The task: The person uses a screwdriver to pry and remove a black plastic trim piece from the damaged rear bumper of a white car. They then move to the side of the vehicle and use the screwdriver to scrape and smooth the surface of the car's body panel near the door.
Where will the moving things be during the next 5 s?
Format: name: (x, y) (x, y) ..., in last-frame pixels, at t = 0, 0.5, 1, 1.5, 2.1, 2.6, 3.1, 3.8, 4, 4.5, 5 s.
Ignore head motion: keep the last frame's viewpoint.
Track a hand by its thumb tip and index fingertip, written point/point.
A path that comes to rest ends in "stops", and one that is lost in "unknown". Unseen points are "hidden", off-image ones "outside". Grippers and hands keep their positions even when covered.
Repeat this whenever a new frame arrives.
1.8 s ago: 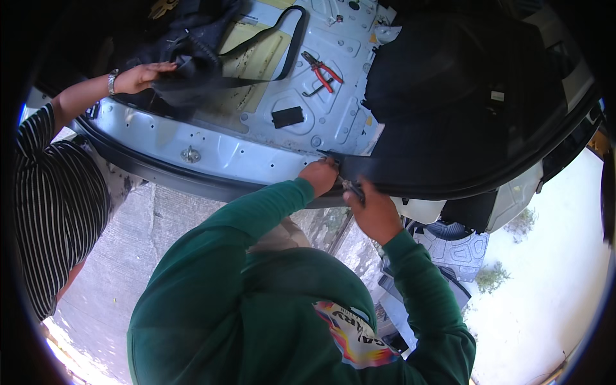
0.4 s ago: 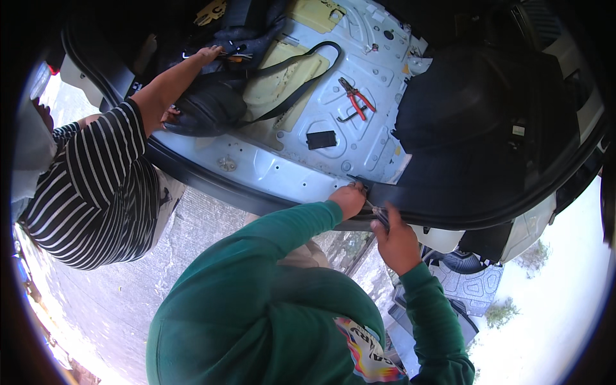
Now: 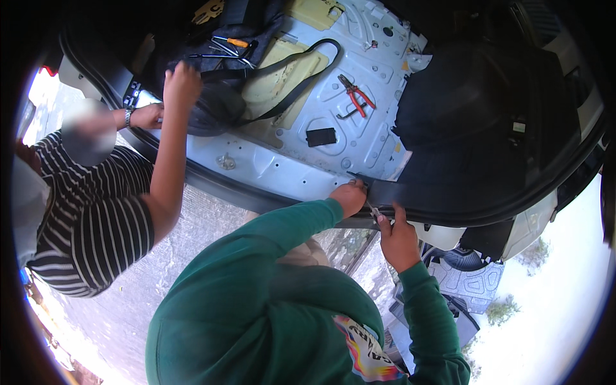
black-handled screwdriver: (375, 213) (378, 212) (377, 209) (380, 211) (378, 210) (371, 211) (391, 228) (401, 251) (393, 248) (394, 244) (392, 240)
left hand: (357, 199)/(356, 193) (357, 199)/(357, 192) (359, 199)/(359, 194) (359, 196)/(358, 192) (358, 198)/(355, 194) (355, 199)/(355, 192) (352, 189)/(351, 187) (353, 183)/(341, 177) (349, 189)/(340, 189) (358, 190)/(355, 186) (355, 188)/(352, 183)
right hand: (383, 226)/(384, 213) (382, 229)/(385, 218) (378, 226)/(379, 212) (384, 229)/(385, 220) (383, 226)/(385, 217) (375, 229)/(380, 218) (402, 243)/(405, 236) (405, 264)/(409, 258) (399, 267)/(400, 262) (407, 260)/(407, 254) (406, 257)/(406, 251)

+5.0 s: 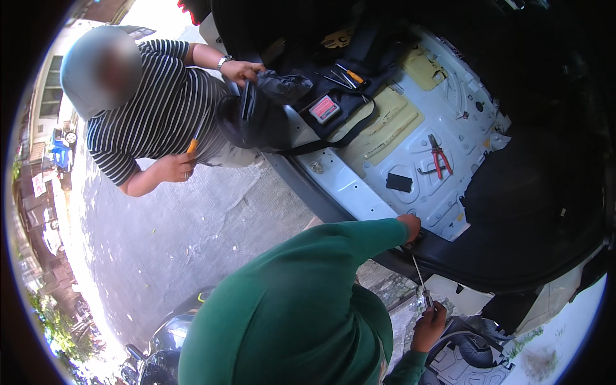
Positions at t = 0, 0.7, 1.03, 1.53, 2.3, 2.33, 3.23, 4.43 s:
black-handled screwdriver: (424, 291) (418, 295) (453, 247) (481, 202) (477, 201) (477, 201) (477, 202) (480, 218)
left hand: (411, 237)/(410, 232) (381, 185)/(384, 184) (378, 187)/(368, 181) (378, 179)/(366, 178) stops
right hand: (430, 311)/(432, 305) (422, 313)/(425, 306) (457, 264)/(460, 257) (487, 203)/(488, 201) (481, 197)/(483, 202) (481, 197)/(483, 202) (485, 206)/(486, 206) (490, 221)/(488, 224)

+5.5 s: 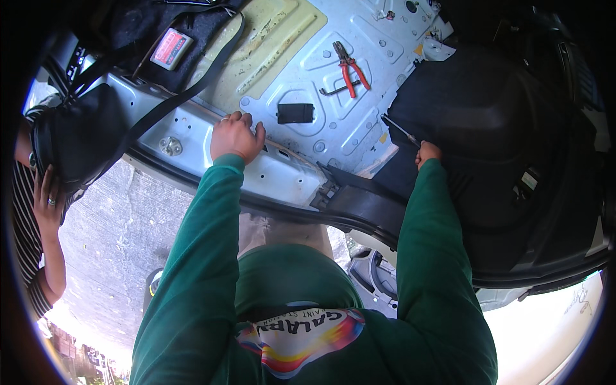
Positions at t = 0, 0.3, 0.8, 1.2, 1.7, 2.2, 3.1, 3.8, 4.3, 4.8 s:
black-handled screwdriver: (410, 138) (410, 134) (408, 124) (408, 122) (407, 121) (409, 127) (406, 123) (403, 125) (410, 125) (404, 126)
right hand: (424, 141)/(420, 145) (424, 135)/(421, 138) (419, 122)/(418, 129) (417, 122)/(419, 115) (417, 120)/(417, 123) (416, 127)/(416, 125) (416, 123)/(418, 122) (416, 124)/(418, 123) (416, 122)/(417, 123) (414, 126)/(415, 127)

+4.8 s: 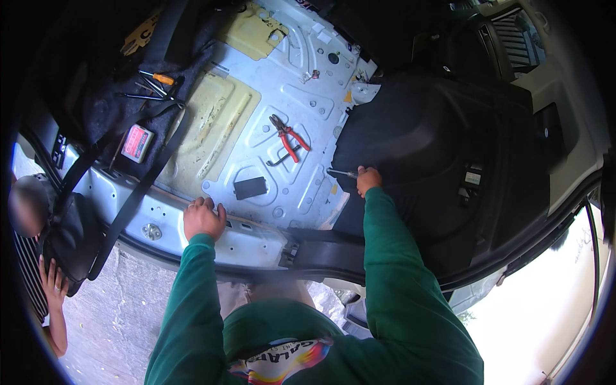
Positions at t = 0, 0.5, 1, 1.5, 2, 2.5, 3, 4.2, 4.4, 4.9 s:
black-handled screwdriver: (351, 174) (354, 174) (352, 171) (353, 178) hidden hidden hidden (287, 133) (362, 106) (371, 107)
left hand: (220, 205)/(211, 207) (220, 205)/(211, 207) (219, 205)/(211, 207) (221, 204)/(212, 207) (221, 207)/(212, 207) (218, 209)/(210, 212) (220, 183)/(225, 191) (273, 151)/(274, 155) (233, 198)/(229, 193) (223, 213)/(218, 208)
right hand: (360, 172)/(361, 172) (362, 168)/(365, 168) (358, 172)/(358, 170) (360, 176)/(361, 173) (334, 172)/(336, 173) (328, 173)/(327, 175) (247, 184)/(249, 184) (299, 145)/(290, 133) (365, 112)/(364, 105) (377, 106)/(380, 104)

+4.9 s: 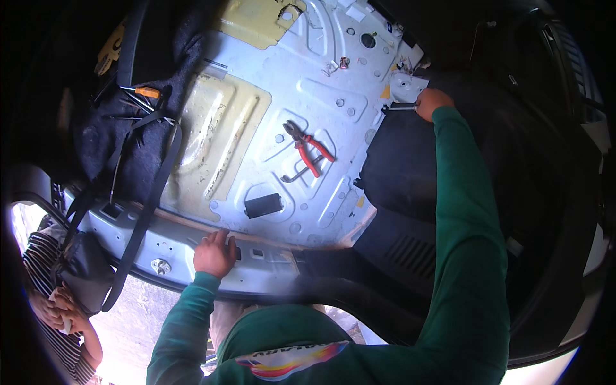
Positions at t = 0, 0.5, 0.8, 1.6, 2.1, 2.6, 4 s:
left hand: (231, 240)/(226, 232) (232, 240)/(225, 233) (231, 241)/(225, 235) (233, 241)/(227, 237) (233, 241)/(227, 237) (235, 248)/(229, 245) (244, 235)/(241, 230)
right hand: (419, 108)/(422, 105) (413, 107)/(421, 111) (411, 104)/(416, 113) (415, 110)/(417, 113) (417, 107)/(417, 101) (412, 113)/(411, 111) (411, 79)/(411, 72)

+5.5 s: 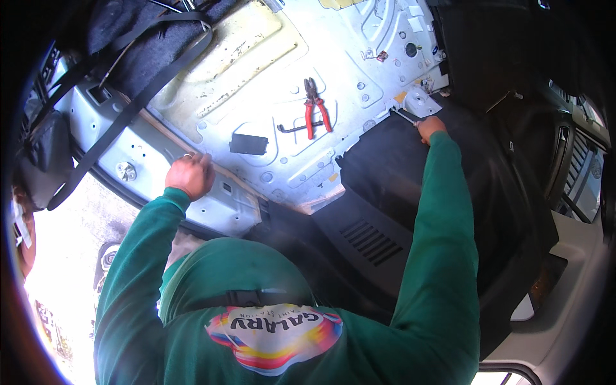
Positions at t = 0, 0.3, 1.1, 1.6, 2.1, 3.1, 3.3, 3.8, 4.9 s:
left hand: (208, 168)/(203, 165) (208, 170)/(204, 165) (208, 170)/(203, 167) (208, 170)/(202, 168) (207, 170)/(202, 167) (207, 172)/(202, 169) (207, 172)/(201, 169) (211, 164)/(207, 161) (251, 141)/(255, 119)
right hand: (417, 122)/(424, 122) (417, 120)/(422, 116) (419, 118)/(423, 116) (418, 118)/(424, 113) (419, 117)/(423, 116) (392, 105)/(393, 108) (395, 107)/(397, 110) (271, 144)/(273, 145) (217, 302)/(224, 293)

